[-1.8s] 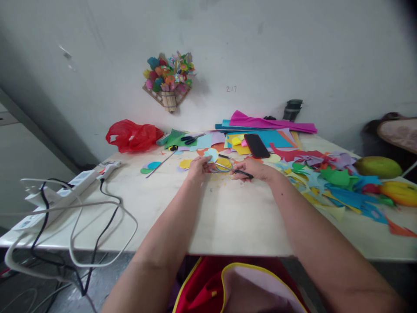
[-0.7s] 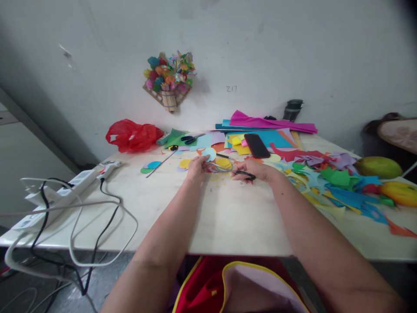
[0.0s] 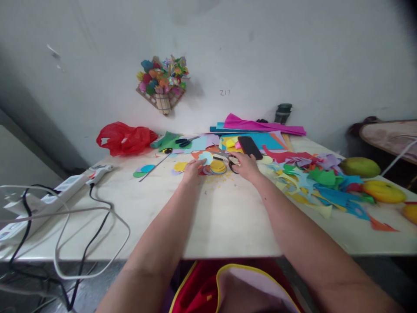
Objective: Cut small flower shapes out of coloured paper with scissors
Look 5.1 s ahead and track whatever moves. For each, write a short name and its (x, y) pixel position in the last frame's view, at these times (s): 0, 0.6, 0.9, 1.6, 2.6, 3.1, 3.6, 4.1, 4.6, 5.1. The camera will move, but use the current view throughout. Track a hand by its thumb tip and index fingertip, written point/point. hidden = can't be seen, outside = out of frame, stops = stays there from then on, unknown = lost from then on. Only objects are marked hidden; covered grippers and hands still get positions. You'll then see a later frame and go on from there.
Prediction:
black-handled scissors: (229, 161) (230, 157) (226, 164) (225, 165) (225, 162) (226, 163) (220, 169) stops
right hand: (232, 165)/(228, 154) (227, 164)/(228, 159) (219, 172)/(222, 167) (216, 171)/(221, 168) (218, 168)/(221, 161) (217, 165)/(222, 162) (212, 169)/(216, 173) stops

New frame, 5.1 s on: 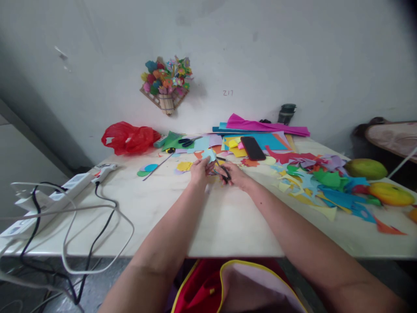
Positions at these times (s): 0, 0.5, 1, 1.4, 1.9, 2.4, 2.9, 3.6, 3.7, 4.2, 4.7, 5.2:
black-handled scissors: (222, 170) (222, 170) (222, 170) (223, 169) (231, 172) (237, 174) stops
light blue paper flower cutout: (209, 156) (209, 155) (208, 155) (206, 155) (208, 159) (210, 163) (211, 165) (211, 165) (211, 165) (211, 165) (211, 164) (208, 161)
left hand: (210, 157)/(207, 159) (209, 157)/(205, 160) (210, 157)/(205, 160) (207, 156)/(204, 157) (208, 161)/(204, 161) (210, 166)/(206, 165) (210, 167)/(207, 166) (211, 167)/(207, 166) (211, 167)/(208, 166) (209, 166)/(206, 165) (209, 166)/(206, 163) (206, 163)/(203, 161)
right hand: (213, 169)/(219, 174) (212, 170)/(219, 174) (213, 171)/(218, 174) (216, 172)/(220, 175) (227, 180)/(230, 179) (234, 184)/(235, 183) stops

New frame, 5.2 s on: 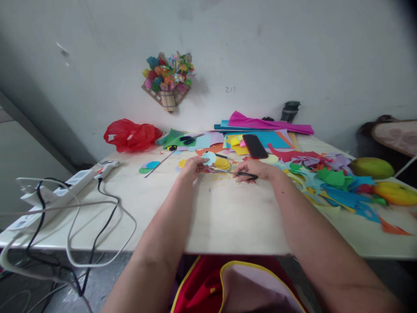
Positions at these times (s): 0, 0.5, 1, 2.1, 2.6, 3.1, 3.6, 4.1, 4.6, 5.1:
black-handled scissors: (237, 174) (236, 155) (229, 159) (227, 163) (223, 167) stops
light blue paper flower cutout: (209, 158) (214, 160) (222, 168) (211, 151) stops
left hand: (208, 160)/(204, 159) (213, 162)/(209, 162) (222, 169)/(216, 168) (214, 153)/(209, 157) (212, 153)/(207, 155) stops
right hand: (235, 182)/(235, 179) (230, 164)/(232, 159) (223, 167)/(225, 158) (218, 161)/(223, 163) (215, 165)/(219, 170) (214, 167)/(219, 170) stops

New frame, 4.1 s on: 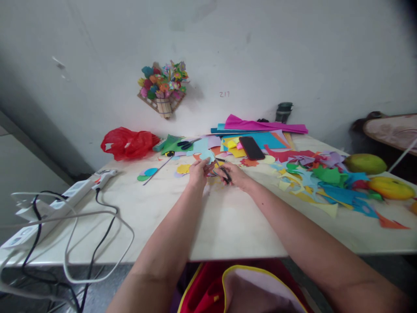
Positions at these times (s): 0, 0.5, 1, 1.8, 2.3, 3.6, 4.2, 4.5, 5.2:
black-handled scissors: (221, 171) (221, 171) (221, 170) (221, 170) (230, 169) (237, 176) (237, 177) (241, 174) (226, 167)
light blue paper flower cutout: (208, 156) (207, 156) (206, 156) (206, 156) (205, 160) (210, 167) (209, 166) (208, 167) (219, 174)
left hand: (209, 159)/(206, 161) (209, 159)/(206, 160) (208, 159)/(205, 160) (208, 159)/(204, 161) (206, 162)/(201, 162) (210, 172)/(205, 171) (209, 172)/(206, 169) (210, 172)/(207, 170) (219, 178)/(216, 176)
right hand: (212, 171)/(218, 174) (211, 172)/(218, 174) (212, 174)/(218, 175) (213, 173)/(217, 175) (224, 174)/(228, 175) (235, 185)/(234, 183) (235, 185)/(233, 183) (239, 182)/(238, 181) (221, 175)/(221, 166)

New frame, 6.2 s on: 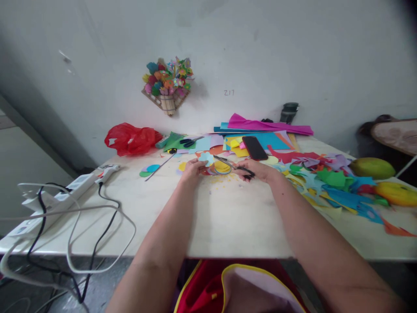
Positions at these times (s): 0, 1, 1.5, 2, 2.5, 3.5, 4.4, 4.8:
right hand: (233, 171)/(239, 175) (231, 182)/(231, 180) stops

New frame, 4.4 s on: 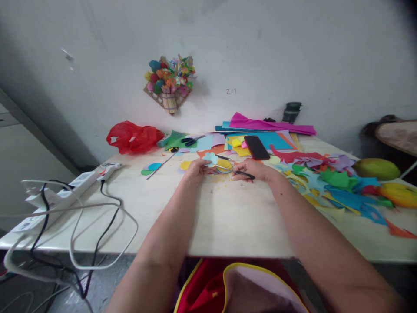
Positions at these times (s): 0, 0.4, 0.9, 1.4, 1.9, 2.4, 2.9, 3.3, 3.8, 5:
black-handled scissors: (236, 172) (237, 172) (242, 163) (232, 157) (234, 154) (233, 154) (233, 155) (233, 156) (235, 157) (234, 154)
light blue paper flower cutout: (211, 159) (211, 159) (208, 157) (217, 155) (220, 155) (220, 156) (220, 156) (219, 156) (217, 157) (221, 157)
left hand: (210, 163)/(209, 158) (209, 162)/(209, 157) (208, 160)/(207, 156) (218, 159)/(217, 157) (221, 159)/(219, 159) (221, 159)/(218, 159) (221, 159)/(218, 159) (221, 159)/(217, 159) (219, 160)/(217, 160) (224, 162)/(221, 161)
right hand: (231, 181)/(233, 179) (232, 181)/(234, 179) (237, 169)/(239, 169) (223, 163)/(228, 158) (224, 161)/(230, 156) (224, 162)/(229, 155) (223, 161)/(230, 155) (224, 162)/(229, 156) (227, 161)/(231, 156) (224, 158)/(230, 153)

